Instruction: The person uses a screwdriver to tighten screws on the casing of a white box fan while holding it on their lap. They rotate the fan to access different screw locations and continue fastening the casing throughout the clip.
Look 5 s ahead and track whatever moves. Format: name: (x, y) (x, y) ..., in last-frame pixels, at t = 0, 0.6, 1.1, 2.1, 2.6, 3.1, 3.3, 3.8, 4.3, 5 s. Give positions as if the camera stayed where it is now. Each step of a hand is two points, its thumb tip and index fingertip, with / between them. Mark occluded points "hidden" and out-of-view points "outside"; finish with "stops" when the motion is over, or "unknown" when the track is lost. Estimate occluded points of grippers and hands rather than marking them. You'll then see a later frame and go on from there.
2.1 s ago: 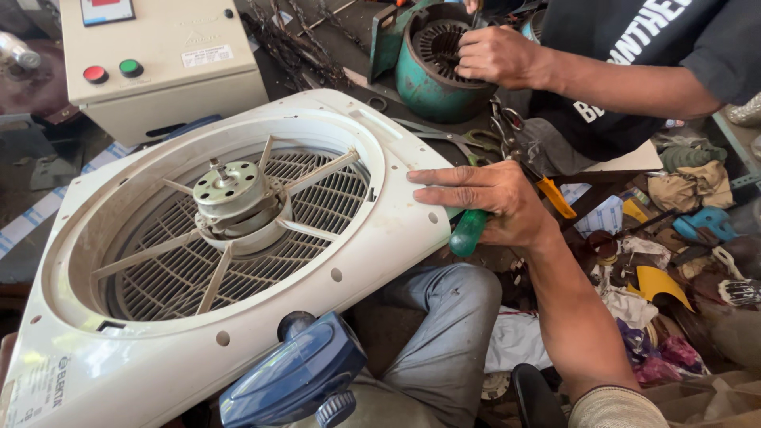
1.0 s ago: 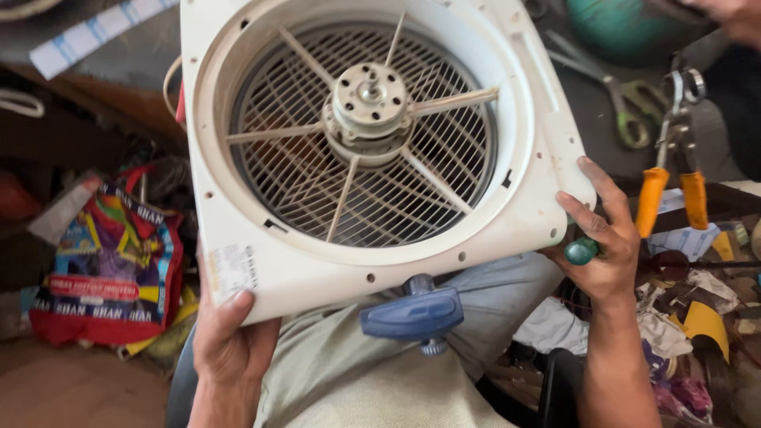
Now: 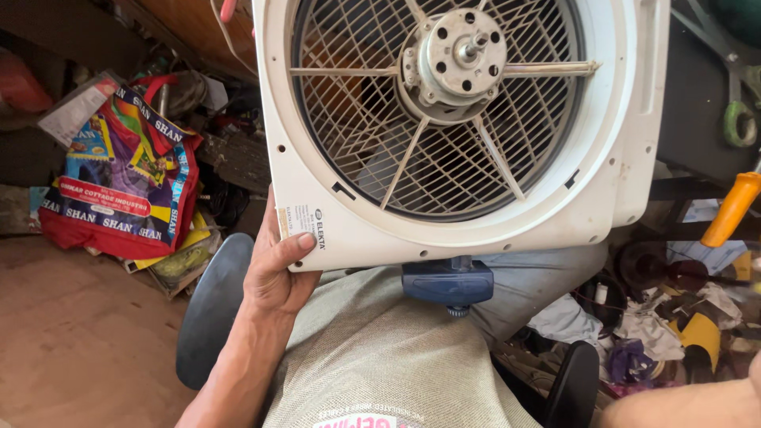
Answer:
white box fan: (454, 74) (459, 76) (458, 75) (460, 74) (466, 74) (463, 73) (468, 76) (469, 72) stops
green-handled screwdriver with yellow shaft: (608, 279) (569, 325) (531, 317) (506, 325) (516, 333) (504, 313) (512, 326) (495, 317) (516, 303) (500, 311)
left hand: (309, 241)/(301, 167) (313, 241)/(304, 162) (315, 238)/(306, 160) (320, 236)/(310, 157) (322, 233)/(310, 156) (320, 234)/(310, 155) (322, 236)/(313, 154) stops
right hand: (623, 313)/(624, 260) (577, 323)/(555, 290) (586, 343)/(516, 295) (482, 372)/(496, 374) (471, 343)/(504, 350) (508, 352)/(520, 352) (529, 347)/(542, 352) (479, 322)/(496, 340) (497, 317)/(534, 325) (477, 322)/(498, 320)

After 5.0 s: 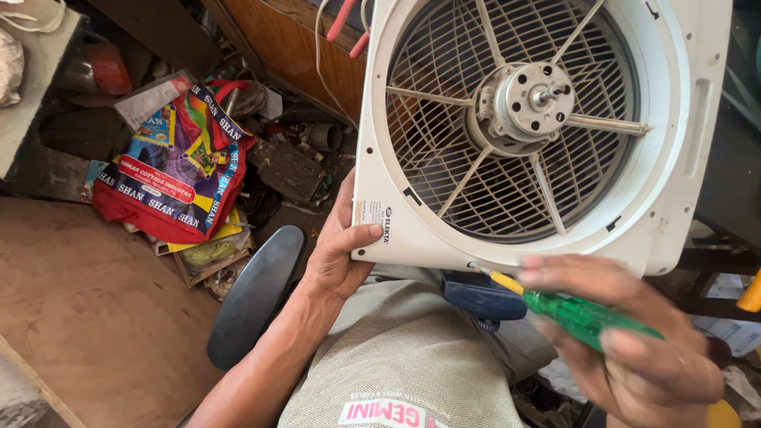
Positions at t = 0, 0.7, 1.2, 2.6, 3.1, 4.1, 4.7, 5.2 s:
white box fan: (533, 111) (529, 111) (529, 114) (534, 114) (532, 110) (528, 110) (518, 114) (514, 115)
green-handled screwdriver with yellow shaft: (559, 308) (548, 304) (545, 311) (550, 309) (553, 305) (565, 304) (409, 301) (367, 343)
right hand: (528, 323)/(567, 306) (522, 322)/(561, 289) (514, 332)/(571, 297) (526, 329)/(585, 288) (516, 311)/(551, 274) (556, 323)/(589, 287) (406, 315)/(445, 299) (403, 418)/(365, 408)

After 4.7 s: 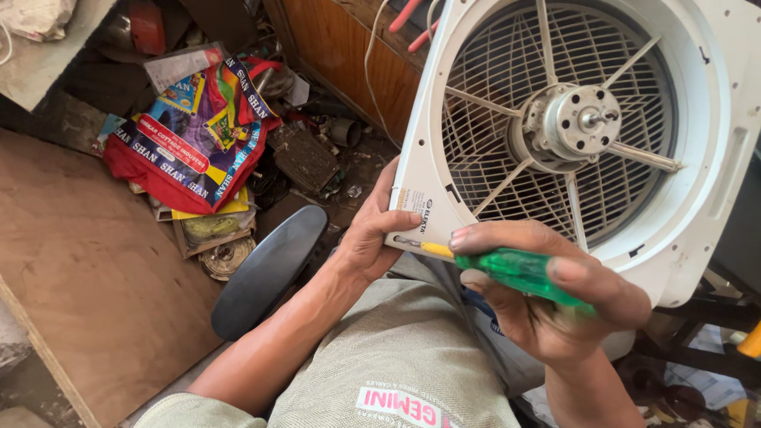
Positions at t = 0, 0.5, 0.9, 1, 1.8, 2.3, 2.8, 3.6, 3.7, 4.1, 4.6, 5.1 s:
green-handled screwdriver with yellow shaft: (490, 262) (450, 290) (442, 283) (447, 270) (463, 272) (459, 270) (483, 255) (476, 251) (476, 265) (477, 248) (450, 266) (431, 288)
right hand: (474, 279)/(541, 256) (468, 367)/(456, 339) (441, 330)/(427, 310) (429, 313)/(422, 295) (450, 305)/(471, 279) (423, 293)/(426, 260) (442, 270)/(442, 257) (464, 291)/(465, 276) (460, 292)/(455, 277) (461, 286)/(465, 265) (438, 296)/(452, 276) (423, 306)/(433, 285)

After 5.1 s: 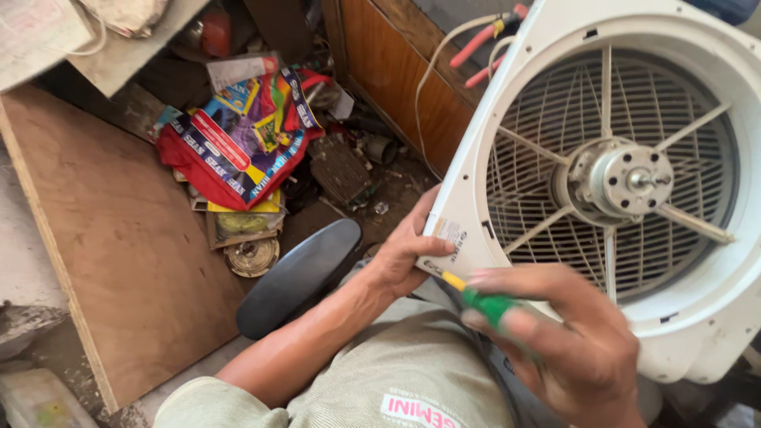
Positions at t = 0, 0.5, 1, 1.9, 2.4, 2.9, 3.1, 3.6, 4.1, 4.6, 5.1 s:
white box fan: (627, 184) (616, 193) (606, 202) (617, 200) (622, 185) (626, 177) (622, 176) (621, 177) (622, 179) (626, 184) (621, 187)
green-handled screwdriver with yellow shaft: (487, 303) (491, 319) (472, 324) (481, 299) (540, 292) (548, 301) (513, 298) (495, 327) (501, 312) (516, 283) (502, 307)
left hand: (450, 251)/(457, 183) (446, 257)/(454, 190) (439, 264)/(450, 198) (444, 256)/(455, 194) (449, 247)/(455, 183) (452, 242)/(455, 178) (451, 243)/(454, 178) (450, 244)/(455, 179) stops
right hand: (468, 321)/(504, 299) (480, 339)/(514, 317) (472, 342)/(505, 318) (458, 320)/(502, 300) (508, 303)/(584, 263) (522, 311)/(601, 283) (497, 320)/(563, 320) (521, 407)/(497, 375) (492, 358)/(501, 337) (479, 318)/(501, 291) (512, 341)/(525, 302)

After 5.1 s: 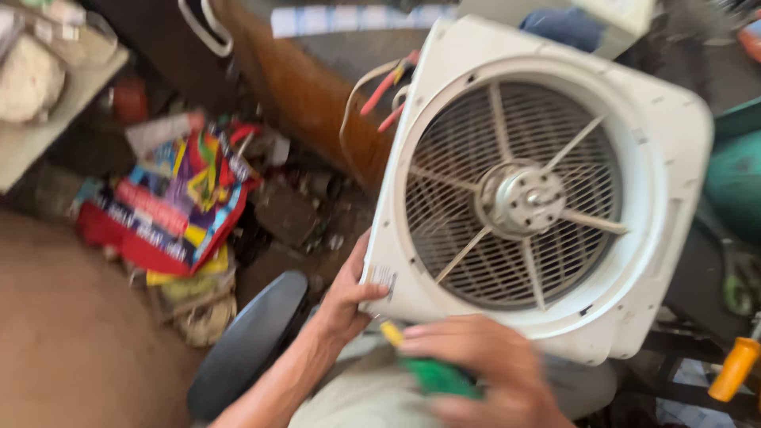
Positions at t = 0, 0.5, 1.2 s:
green-handled screwdriver with yellow shaft: (423, 364) (664, 369) (474, 357)
left hand: (386, 293)/(388, 223) (387, 273)/(391, 216) (385, 266)/(396, 221)
right hand: (441, 394)/(440, 356) (658, 376)/(667, 359) (473, 369)/(496, 333)

